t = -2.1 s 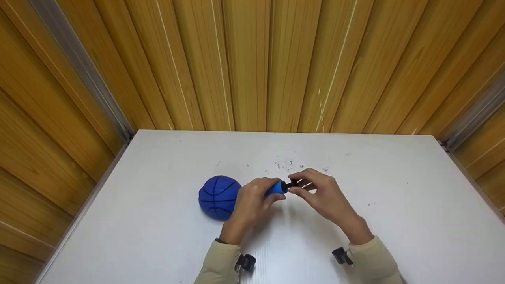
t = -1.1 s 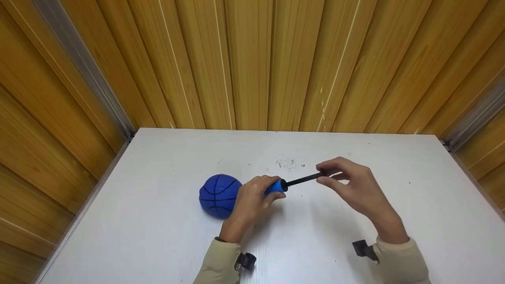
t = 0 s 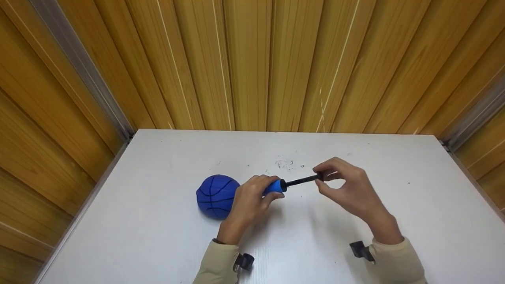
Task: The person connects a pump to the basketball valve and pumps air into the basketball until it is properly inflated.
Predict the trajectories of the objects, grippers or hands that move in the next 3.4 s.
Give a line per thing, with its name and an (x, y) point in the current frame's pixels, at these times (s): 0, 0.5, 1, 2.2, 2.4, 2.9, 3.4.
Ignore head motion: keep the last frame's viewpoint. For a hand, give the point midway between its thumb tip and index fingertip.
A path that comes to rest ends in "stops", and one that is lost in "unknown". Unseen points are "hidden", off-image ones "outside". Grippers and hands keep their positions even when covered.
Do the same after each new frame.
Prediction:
right hand: (320, 180) (329, 177) (295, 184) (314, 183) (299, 186) (305, 184) (328, 178)

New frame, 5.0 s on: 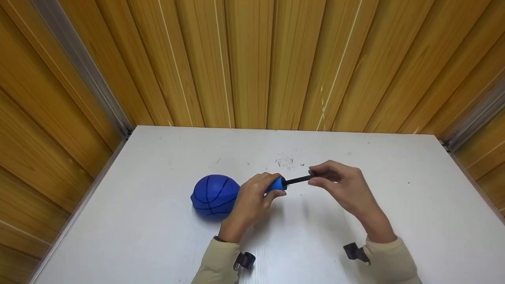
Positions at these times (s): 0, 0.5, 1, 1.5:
right hand: (313, 180) (294, 187) (325, 177) (327, 182)

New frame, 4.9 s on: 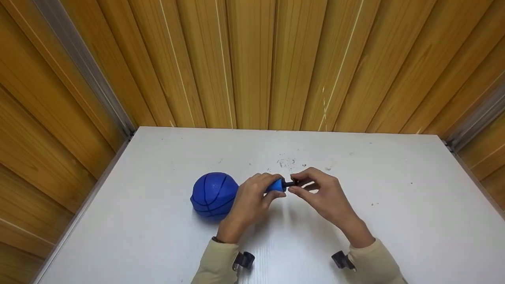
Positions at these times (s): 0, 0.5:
right hand: (295, 188) (327, 177)

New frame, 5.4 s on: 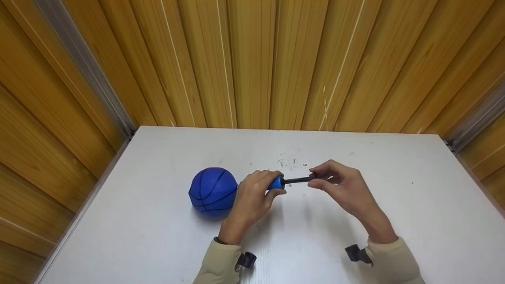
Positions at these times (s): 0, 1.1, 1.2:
right hand: (313, 181) (331, 176) (326, 178)

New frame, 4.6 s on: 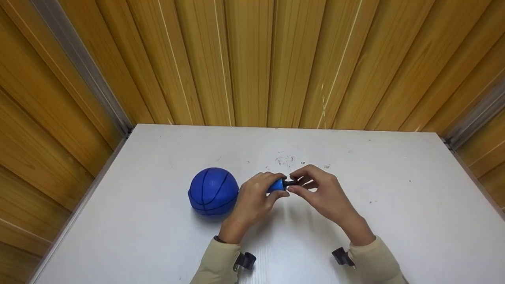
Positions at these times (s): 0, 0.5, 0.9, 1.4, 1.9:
blue hand pump with black plunger: (272, 185) (265, 180) (262, 177) (268, 182) (266, 181)
left hand: (291, 187) (282, 181) (278, 180) (285, 185) (283, 184)
right hand: (294, 186) (320, 178) (326, 177) (303, 184) (301, 182)

